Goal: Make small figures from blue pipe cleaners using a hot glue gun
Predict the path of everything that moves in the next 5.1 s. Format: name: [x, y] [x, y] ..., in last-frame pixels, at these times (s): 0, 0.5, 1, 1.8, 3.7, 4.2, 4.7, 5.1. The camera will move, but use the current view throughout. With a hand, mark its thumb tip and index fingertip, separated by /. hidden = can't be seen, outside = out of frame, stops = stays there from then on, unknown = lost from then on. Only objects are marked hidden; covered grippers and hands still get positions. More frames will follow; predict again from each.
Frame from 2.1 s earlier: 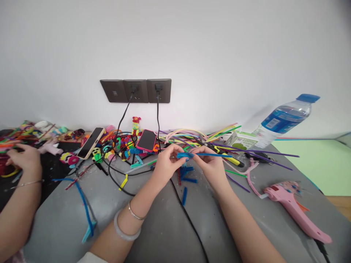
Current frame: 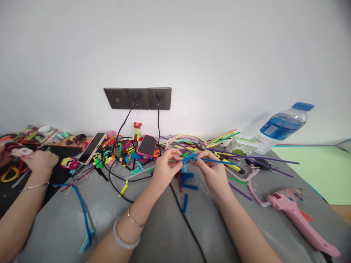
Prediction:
long dark blue pipe cleaner: [202, 159] [202, 159] [201, 160] [201, 158] [203, 155] [194, 164] [193, 162] [195, 164]
right hand: [194, 157]/[197, 159] [195, 157]/[200, 159] [193, 158]/[198, 160] [201, 157]/[199, 158] [203, 155]/[203, 155] [188, 164]/[188, 165] [190, 163]/[188, 161] [198, 159]/[196, 157]

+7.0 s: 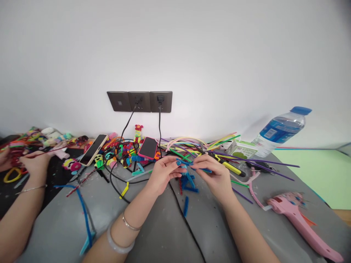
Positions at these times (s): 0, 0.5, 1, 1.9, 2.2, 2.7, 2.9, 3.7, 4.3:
long dark blue pipe cleaner: [191, 166] [189, 168] [189, 168] [185, 167] [185, 167] [187, 170] [190, 174] [191, 169] [188, 165]
left hand: [182, 161]/[179, 160] [180, 160]/[178, 159] [184, 162]/[181, 161] [184, 163]/[180, 163] [184, 164]/[180, 164] [188, 169]/[184, 166] [194, 180]/[187, 175] [191, 178]/[189, 173] [182, 167]/[186, 170]
right hand: [194, 166]/[190, 169] [191, 169]/[186, 173] [191, 170]/[185, 169] [191, 170]/[187, 170] [191, 170]/[187, 171] [194, 170]/[191, 172] [195, 174]/[193, 175] [194, 164]/[196, 162] [194, 162]/[197, 161]

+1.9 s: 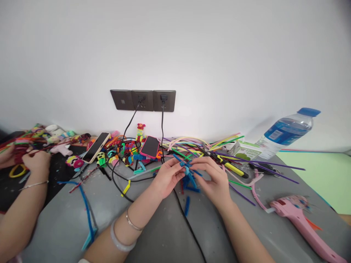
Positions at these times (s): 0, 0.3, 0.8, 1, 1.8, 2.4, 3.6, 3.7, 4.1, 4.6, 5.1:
long dark blue pipe cleaner: [188, 167] [188, 167] [189, 169] [192, 174] [193, 169] [191, 165] [181, 163] [182, 164] [180, 164] [182, 163] [174, 159]
left hand: [186, 162]/[182, 162] [186, 164]/[182, 163] [191, 168]/[186, 166] [197, 180]/[189, 175] [193, 177]/[191, 173] [184, 167]/[188, 169] [183, 162]/[178, 161] [184, 163]/[180, 161] [185, 163]/[181, 160] [185, 163]/[180, 161] [177, 159]/[177, 153]
right hand: [193, 170]/[189, 170] [194, 169]/[190, 171] [196, 170]/[193, 172] [198, 174]/[196, 175] [196, 164]/[198, 162] [196, 162]/[200, 161] [190, 179]/[189, 175] [191, 176]/[190, 175] [196, 169]/[196, 169] [192, 181]/[191, 181] [198, 176]/[196, 175]

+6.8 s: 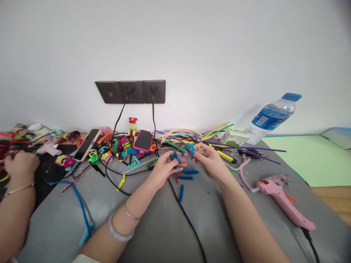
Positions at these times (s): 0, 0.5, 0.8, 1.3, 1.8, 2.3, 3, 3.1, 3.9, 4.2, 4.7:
long dark blue pipe cleaner: [175, 157] [178, 160] [176, 163] [174, 160] [171, 165] [173, 164] [170, 160] [171, 160] [172, 164] [174, 167] [172, 168]
light blue pipe cleaner piece: [190, 148] [186, 151] [183, 154] [186, 155] [183, 155] [179, 154] [178, 157] [178, 156] [180, 160] [182, 162] [180, 159]
left hand: [184, 157]/[181, 155] [187, 161]/[185, 160] [185, 157]/[183, 161] [180, 156]/[178, 159] [174, 154]/[175, 158] [174, 153]/[179, 153] [177, 154]/[174, 152] [177, 154]/[174, 152] [184, 160]/[179, 160] [189, 166]/[183, 163] [183, 157]/[179, 160]
right hand: [190, 151]/[193, 152] [185, 155]/[189, 156] [183, 157]/[186, 160] [186, 158]/[189, 156] [187, 151]/[188, 155] [184, 157]/[182, 157] [181, 158]/[180, 155] [183, 157]/[181, 154] [186, 153]/[188, 155] [188, 152]/[190, 154] [189, 152]/[190, 154]

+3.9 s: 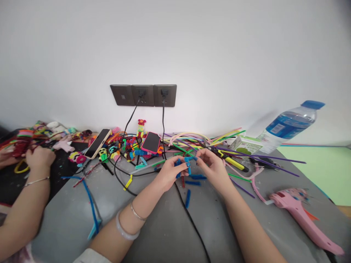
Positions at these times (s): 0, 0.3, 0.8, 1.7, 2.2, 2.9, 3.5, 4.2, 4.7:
long dark blue pipe cleaner: [179, 167] [182, 170] [179, 171] [179, 175] [176, 170] [177, 168] [176, 165] [178, 163] [179, 171]
left hand: [193, 164]/[187, 163] [197, 170]/[192, 167] [191, 161]/[187, 164] [192, 166]/[188, 165] [186, 159]/[179, 161] [188, 157]/[186, 156] [185, 155]/[181, 156] [188, 157]/[181, 160] [191, 161]/[187, 162]
right hand: [195, 157]/[196, 160] [197, 156]/[199, 158] [197, 157]/[199, 158] [199, 157]/[198, 159] [192, 162]/[192, 164] [192, 161]/[193, 161] [192, 162]/[190, 156] [195, 158]/[193, 154] [196, 158]/[198, 155]

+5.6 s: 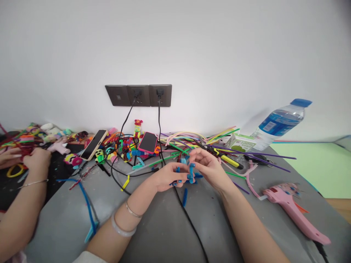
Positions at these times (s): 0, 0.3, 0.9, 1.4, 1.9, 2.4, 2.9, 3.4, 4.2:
long dark blue pipe cleaner: [178, 173] [176, 171] [176, 169] [174, 164] [174, 164] [173, 163] [172, 161] [179, 161] [182, 161]
light blue pipe cleaner piece: [191, 172] [189, 166] [189, 164] [187, 162] [187, 162] [185, 162] [186, 163] [185, 163] [188, 159]
left hand: [196, 176]/[191, 176] [194, 172]/[188, 171] [191, 168]/[187, 167] [189, 166]/[184, 166] [187, 165]/[184, 165] [186, 163]/[181, 164] [184, 161]/[183, 160] [180, 161]/[185, 164] [180, 161]/[184, 163]
right hand: [190, 161]/[190, 156] [194, 157]/[187, 155] [190, 161]/[187, 160] [187, 159]/[185, 159] [187, 158]/[187, 160] [185, 160]/[185, 159] [188, 156]/[190, 160] [188, 156]/[194, 165] [188, 156]/[190, 165]

